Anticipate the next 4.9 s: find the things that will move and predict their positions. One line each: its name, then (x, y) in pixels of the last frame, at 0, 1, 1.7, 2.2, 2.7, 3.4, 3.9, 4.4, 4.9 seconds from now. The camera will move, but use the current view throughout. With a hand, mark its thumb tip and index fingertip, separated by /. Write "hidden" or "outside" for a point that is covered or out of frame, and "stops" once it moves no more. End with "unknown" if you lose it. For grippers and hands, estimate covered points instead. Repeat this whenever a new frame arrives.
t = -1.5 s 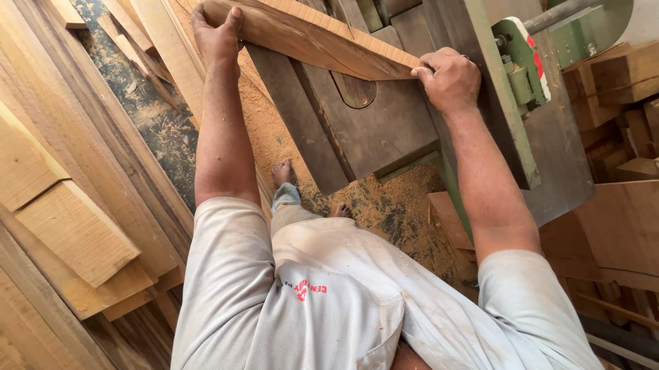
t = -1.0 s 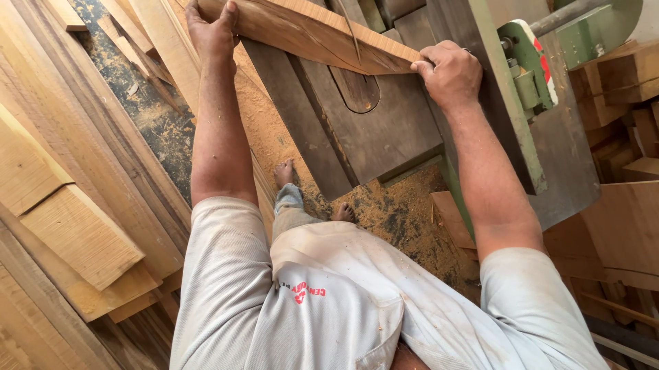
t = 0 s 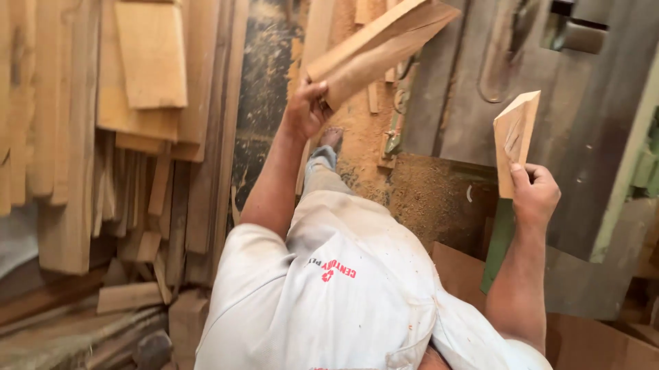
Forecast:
wide tapered wooden board: (381, 49) (266, 28) stops
small wooden wedge: (514, 139) hidden outside stops
long bark-edged wooden plank: hidden (429, 49) (424, 123) (336, 162) (367, 244) (364, 304) (379, 288) (382, 270) (382, 250)
left hand: (324, 83)/(322, 68) (253, 74)/(222, 64) (402, 172)/(396, 173) (349, 219)/(332, 198) (304, 290)/(294, 263) (314, 355)/(311, 327) (330, 326)/(326, 303) (327, 316)/(323, 291) (334, 291)/(330, 266)
right hand: (513, 166)/(518, 168) (287, 80)/(293, 56) (393, 197)/(420, 192) (330, 275)/(346, 238) (358, 248)/(368, 234) (367, 275)/(368, 270) (360, 287)/(360, 275) (357, 266)/(355, 262) (366, 244)/(361, 239)

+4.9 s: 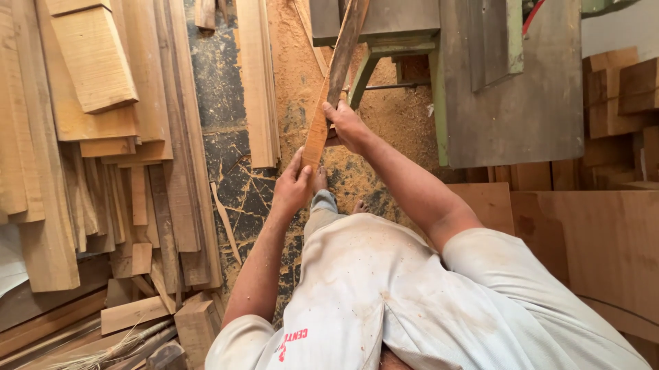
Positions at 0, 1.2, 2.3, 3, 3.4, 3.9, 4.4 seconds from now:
long bark-edged wooden plank: (335, 80) (370, 59) (362, 29) (367, 3) outside (335, 3) outside
left hand: (308, 169)/(300, 148) (349, 134)/(344, 139) (343, 78)/(338, 87) (348, 43)/(343, 55) (350, 30)/(344, 43) (316, 59)/(318, 66) outside
right hand: (325, 102)/(323, 109) (351, 121)/(372, 95) (345, 63)/(370, 41) (350, 30)/(377, 8) (352, 16)/outside (342, 58)/(352, 30) (391, 141)/(395, 135)

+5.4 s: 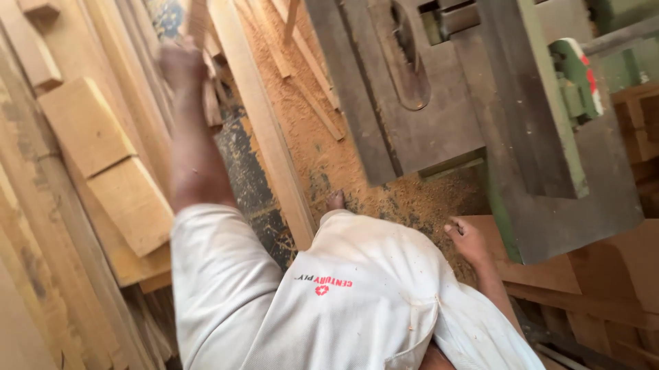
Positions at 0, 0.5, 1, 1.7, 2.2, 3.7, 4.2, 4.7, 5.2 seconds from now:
long bark-edged wooden plank: (196, 21) (253, 71) (296, 109) stops
streaky-grained wooden plank: hidden hidden hidden (290, 120) (445, 297) (397, 177) (396, 165) (391, 153) (388, 143)
left hand: (189, 42)/(187, 51) (255, 58)/(219, 62) (254, 16)/(250, 20) (300, 167)/(296, 148) (350, 357)/(343, 314) (413, 258)/(383, 233) (405, 231)/(386, 210) (393, 211)/(380, 193) (388, 201)/(378, 176)
right hand: (445, 227)/(451, 217) (456, 236)/(459, 226) (453, 237)/(457, 227) (463, 243)/(465, 229) (521, 351)/(571, 335) (403, 219)/(423, 188) (394, 205)/(418, 176) (393, 191)/(415, 162) (389, 180)/(404, 163)

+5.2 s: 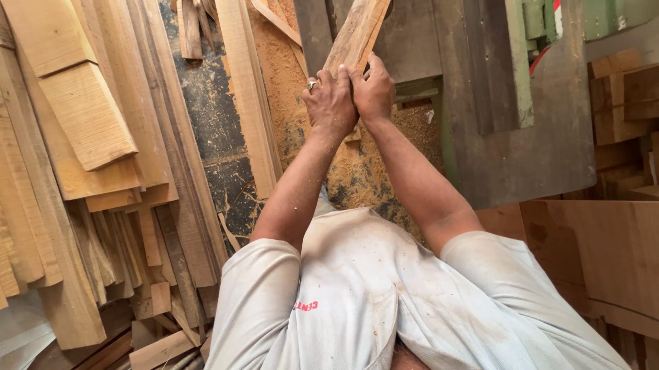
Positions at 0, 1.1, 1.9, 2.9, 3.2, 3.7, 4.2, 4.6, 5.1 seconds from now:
streaky-grained wooden plank: (356, 39) (354, 15) (330, 14) outside stops
thin pale wooden strip: hidden hidden hidden hidden hidden hidden hidden outside (296, 3)
left hand: (345, 97)/(337, 65) (349, 72)/(337, 39) (334, 74)/(292, 33) (265, 102)/(249, 99) (252, 85)/(241, 83) outside/(218, 8) outside outside (282, 81)/(275, 63)
right hand: (347, 66)/(367, 53) (349, 38)/(365, 27) (356, 90)/(361, 76) (373, 177)/(379, 166) (373, 187)/(378, 176) (378, 193)/(382, 182) (377, 188)/(382, 175) (383, 190)/(385, 176) (387, 196)/(389, 188)

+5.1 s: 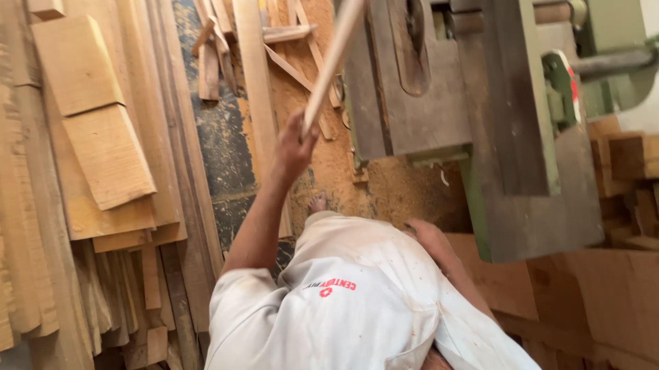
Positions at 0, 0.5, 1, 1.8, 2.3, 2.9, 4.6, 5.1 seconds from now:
thin pale wooden strip: (334, 60) (387, 160) (372, 172) (378, 131) (378, 119) (373, 109) hidden hidden
left hand: (316, 126)/(309, 110) (348, 220)/(347, 214) (336, 224)/(333, 208) (358, 167)/(366, 150) (363, 150)/(371, 132) (357, 137)/(367, 117) unknown
right hand: (406, 232)/(407, 223) (397, 282)/(397, 267) (399, 299)/(400, 286) (405, 293)/(407, 278) (408, 291)/(411, 276) (413, 289)/(416, 275) (413, 253)/(416, 243) (410, 251)/(413, 239)

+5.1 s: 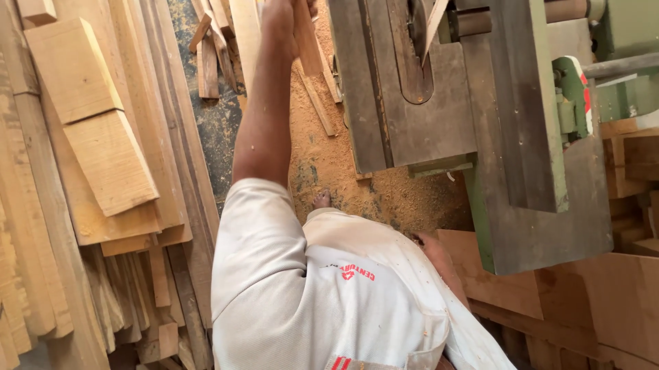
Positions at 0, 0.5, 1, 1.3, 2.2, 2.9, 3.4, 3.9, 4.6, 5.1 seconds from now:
long straight wooden batten: (306, 36) (298, 126) (343, 160) (402, 171) (471, 121) (522, 41) (484, 94) (446, 145) (360, 252) (314, 258)
left hand: outside (281, 117)/(323, 112) (353, 178)/(349, 170) (398, 209)/(397, 191) (341, 202)/(340, 193) (320, 195)/(317, 187) (314, 207)/(312, 201) (375, 199)/(375, 193) (335, 246)/(336, 239) (342, 271)/(330, 252)
right hand: (411, 245)/(414, 233) (416, 241)/(417, 230) (409, 253)/(405, 240) (394, 245)/(398, 216) (488, 185)/(497, 158) (555, 75)/(550, 41) (546, 24)/(543, 27) (482, 203)/(503, 182) (431, 289)/(423, 280) (391, 280)/(380, 274)

